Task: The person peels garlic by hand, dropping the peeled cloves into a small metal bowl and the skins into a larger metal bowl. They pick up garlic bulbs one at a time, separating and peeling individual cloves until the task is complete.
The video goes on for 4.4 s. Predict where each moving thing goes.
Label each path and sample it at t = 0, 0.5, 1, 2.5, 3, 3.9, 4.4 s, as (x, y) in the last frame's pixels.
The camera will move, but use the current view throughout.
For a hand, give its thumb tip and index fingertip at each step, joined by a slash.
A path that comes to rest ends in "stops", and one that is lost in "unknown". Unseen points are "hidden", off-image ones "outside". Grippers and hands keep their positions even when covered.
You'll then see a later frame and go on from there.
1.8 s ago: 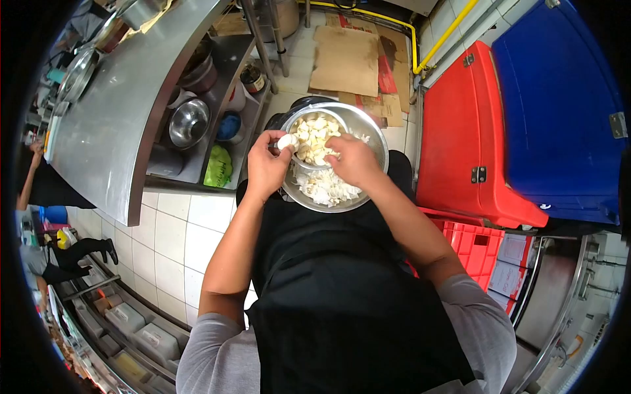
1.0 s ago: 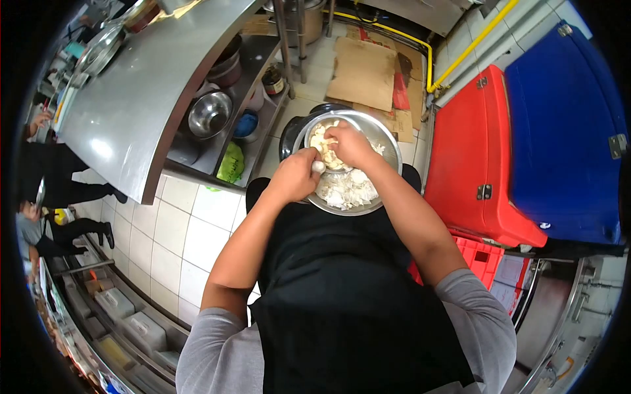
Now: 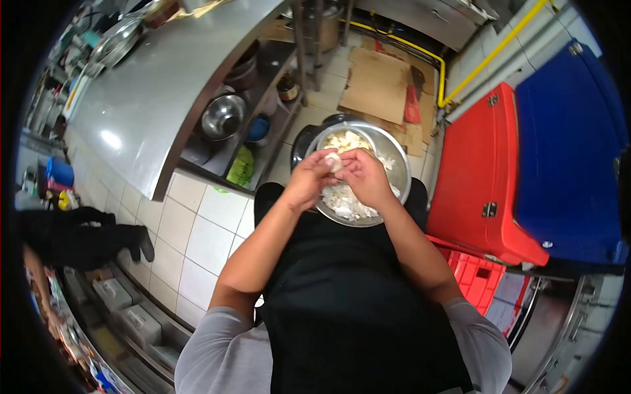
white garlic bulb: (333, 162) (337, 164) (333, 171) (343, 178) (341, 172) (354, 168) (351, 176)
left hand: (330, 160)/(337, 153) (334, 163)/(343, 154) (332, 168)/(338, 159) (336, 172)/(348, 167) (336, 168)/(345, 163) (346, 170)/(349, 160) (344, 178)/(348, 166)
right hand: (342, 171)/(346, 156) (346, 167)/(348, 162) (340, 171)/(342, 169) (353, 186)/(352, 176) (351, 180)/(353, 178) (352, 173)/(355, 162) (359, 170)/(359, 176)

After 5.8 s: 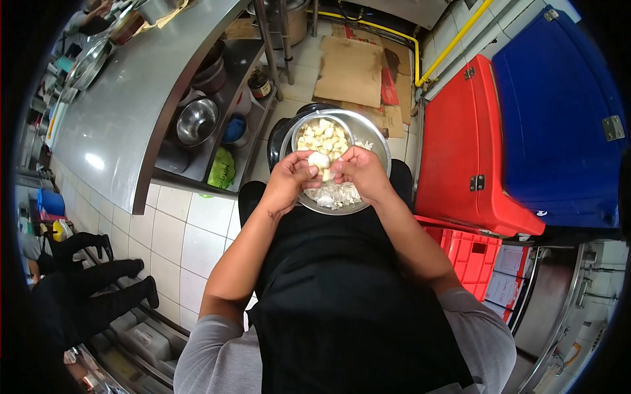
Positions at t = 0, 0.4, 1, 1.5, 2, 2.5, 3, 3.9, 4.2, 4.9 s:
white garlic bulb: (319, 163) (302, 139) (317, 156) (320, 159) (320, 165) (302, 151) (279, 145) (313, 157) (318, 151) (314, 149)
left hand: (316, 168)/(317, 156) (302, 144)/(300, 135) (315, 161)/(317, 152) (318, 167)/(319, 154) (317, 168)/(319, 156) (299, 154)/(302, 144) (274, 147)/(274, 137) (309, 161)/(312, 152) (312, 154)/(316, 148) (310, 154)/(310, 147)
right hand: (335, 163)/(339, 162) (346, 160)/(348, 154) (325, 151)/(325, 153) (326, 151)/(328, 155) (324, 154)/(328, 158) (340, 180)/(339, 177) (338, 150)/(336, 142) (328, 166)/(327, 153) (319, 158)/(320, 150) (317, 152)/(317, 146)

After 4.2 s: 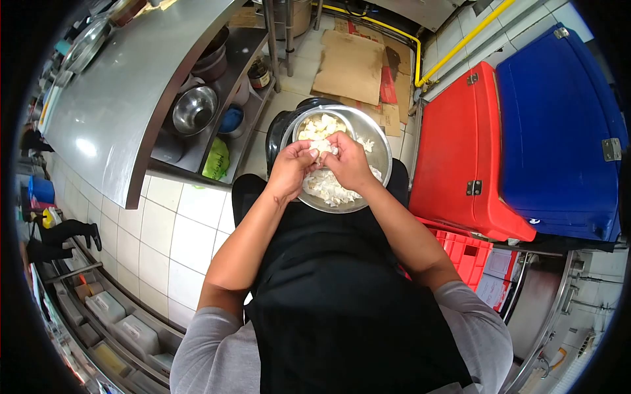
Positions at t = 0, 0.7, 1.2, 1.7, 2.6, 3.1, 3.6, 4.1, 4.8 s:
white garlic bulb: (321, 148) (317, 145) (321, 140) (320, 132) (321, 131) (320, 129) (321, 134) (317, 131) hidden
left hand: (316, 150)/(320, 144) (313, 150)/(313, 142) (315, 143)/(315, 135) (319, 134)/(320, 130) (321, 129)/(323, 125) (321, 130)/(321, 126) (321, 123)/(324, 123) (314, 137)/(316, 128) (319, 141)/(315, 138)
right hand: (323, 155)/(324, 146) (320, 148)/(321, 142) (322, 145)/(323, 138) (325, 132)/(323, 133) (329, 128)/(325, 127) (325, 130)/(324, 130) (324, 129)/(324, 128) (321, 130)/(323, 132) (319, 139)/(319, 136)

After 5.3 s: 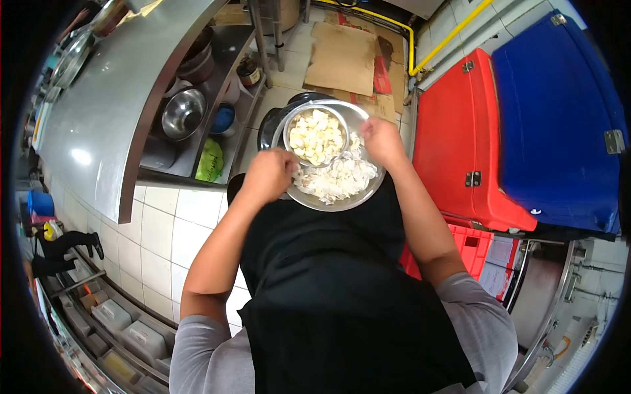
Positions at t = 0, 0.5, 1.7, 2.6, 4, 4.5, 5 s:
white garlic bulb: hidden hidden (361, 141) (354, 156) (302, 149) (288, 149) (288, 154)
left hand: (291, 166)/(292, 162) (320, 196)/(318, 182) (339, 153)/(334, 150) (320, 180)/(332, 161) (310, 153)/(307, 144) (294, 152)/(294, 141) (293, 156)/(286, 149)
right hand: (364, 132)/(362, 127) (355, 166)/(352, 152) (360, 148)/(364, 134) (349, 165)/(356, 145) (340, 149)/(349, 130) (339, 158)/(352, 147) (357, 175)/(357, 172)

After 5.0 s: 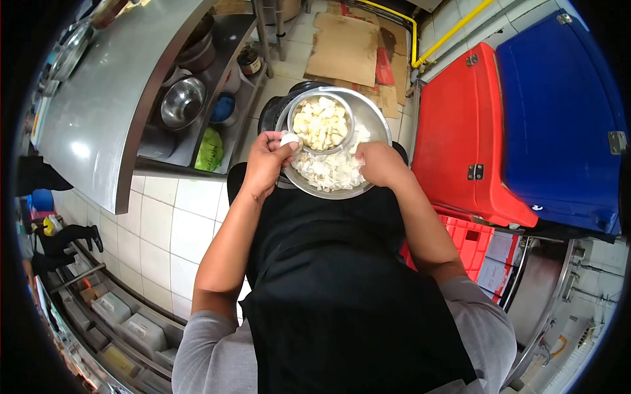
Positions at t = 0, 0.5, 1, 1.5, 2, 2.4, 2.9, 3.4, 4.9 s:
white garlic bulb: (290, 142) (301, 147) (301, 143) (310, 152) (321, 146) (325, 146) (319, 125) (320, 120) (316, 119)
left hand: (295, 144)/(288, 137) (307, 150)/(300, 137) (304, 147)/(296, 137) (313, 151)/(314, 148) (319, 146)/(320, 142) (319, 146)/(318, 142) (317, 127)/(316, 122) (314, 120)/(317, 120) (303, 106)/(312, 109)
right hand: (359, 164)/(359, 162) (346, 129)/(347, 125) (340, 133)/(343, 128) (360, 145)/(359, 136) (324, 150)/(326, 140) (324, 157)/(327, 143) (325, 131)/(322, 113) (324, 125)/(327, 115) (323, 123)/(317, 117)

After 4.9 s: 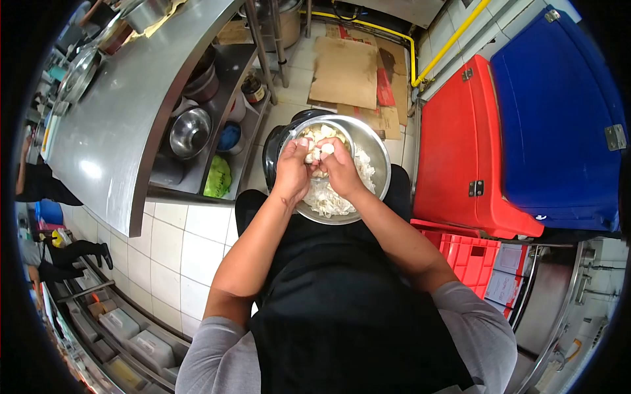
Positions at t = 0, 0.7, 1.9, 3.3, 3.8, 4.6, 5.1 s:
white garlic bulb: (314, 149) (299, 140) (313, 144) (321, 157) (300, 144) (320, 161) (321, 156)
left hand: (302, 137)/(311, 139) (302, 135)/(306, 142) (313, 143)/(315, 139) (323, 165)/(316, 156) (301, 145)/(305, 138) (323, 171)/(322, 155) (325, 161)/(323, 148)
right hand: (321, 152)/(316, 146) (326, 148)/(328, 147) (324, 145)/(325, 139) (323, 157)/(326, 149) (330, 147)/(328, 141) (323, 165)/(325, 153) (327, 153)/(326, 147)

